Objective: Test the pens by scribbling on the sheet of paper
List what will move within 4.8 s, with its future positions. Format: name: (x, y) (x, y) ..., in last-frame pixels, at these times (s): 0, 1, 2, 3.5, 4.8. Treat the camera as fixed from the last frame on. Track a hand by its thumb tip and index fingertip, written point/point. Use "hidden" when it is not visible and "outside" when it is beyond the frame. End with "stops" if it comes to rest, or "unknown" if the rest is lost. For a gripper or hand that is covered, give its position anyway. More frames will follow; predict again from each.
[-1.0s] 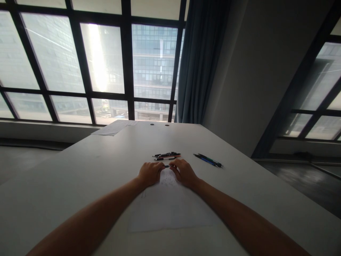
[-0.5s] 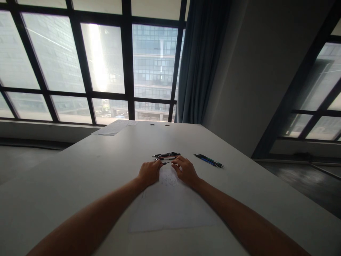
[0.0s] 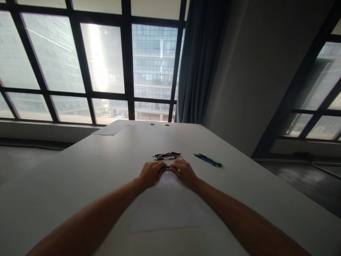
right hand: (169, 168)/(168, 168) (177, 163)/(176, 161) (184, 160)/(182, 163) (171, 169)/(169, 168) (172, 165)/(171, 166)

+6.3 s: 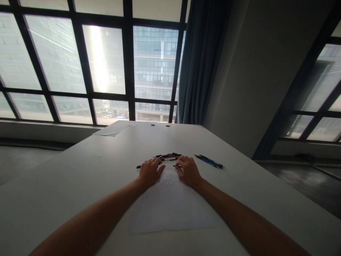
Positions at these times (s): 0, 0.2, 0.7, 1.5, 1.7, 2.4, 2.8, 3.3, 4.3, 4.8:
left hand: (164, 165)/(162, 164) (161, 165)/(163, 164) (159, 170)/(165, 167) (162, 174)/(165, 173) (161, 167)/(165, 166) (160, 169)/(165, 165) (160, 170)/(166, 165) (160, 172)/(166, 168) (163, 166)/(167, 161) (164, 167)/(167, 164)
right hand: (177, 167)/(176, 167) (179, 167)/(179, 167) (183, 161)/(181, 163) (178, 168)/(177, 169) (179, 164)/(178, 165) (178, 163)/(175, 165) (178, 163)/(175, 165) (179, 164)/(175, 165) (180, 164)/(180, 166) (175, 164)/(174, 166)

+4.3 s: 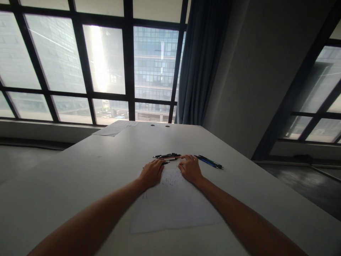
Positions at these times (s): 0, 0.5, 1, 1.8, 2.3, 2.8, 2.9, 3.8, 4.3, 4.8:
black pen: (156, 165) (156, 167) (157, 167) (157, 166) (157, 167) (159, 167) (160, 168) (161, 168) stops
left hand: (163, 166)/(166, 162) (164, 168)/(166, 165) (165, 168)/(167, 166) (164, 167)/(166, 165) (164, 168)/(165, 166) (165, 169)/(167, 167) (165, 169)/(168, 167) stops
right hand: (179, 165)/(179, 166) (175, 164)/(174, 166) (173, 165)/(173, 167) (183, 164)/(182, 164) (174, 166)/(173, 166) (173, 167)/(172, 167) (174, 168)/(172, 168) (172, 169)/(171, 168) (171, 169)/(172, 170) (171, 168)/(172, 172)

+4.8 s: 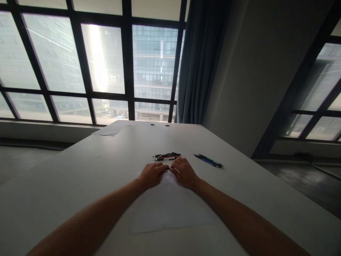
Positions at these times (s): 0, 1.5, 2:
black pen: (162, 169) (172, 170) (174, 169)
left hand: (166, 171)/(169, 168) (173, 188)/(178, 174) (173, 192)/(178, 178)
right hand: (170, 168)/(172, 171) (176, 169)/(171, 163) (176, 171)/(173, 169)

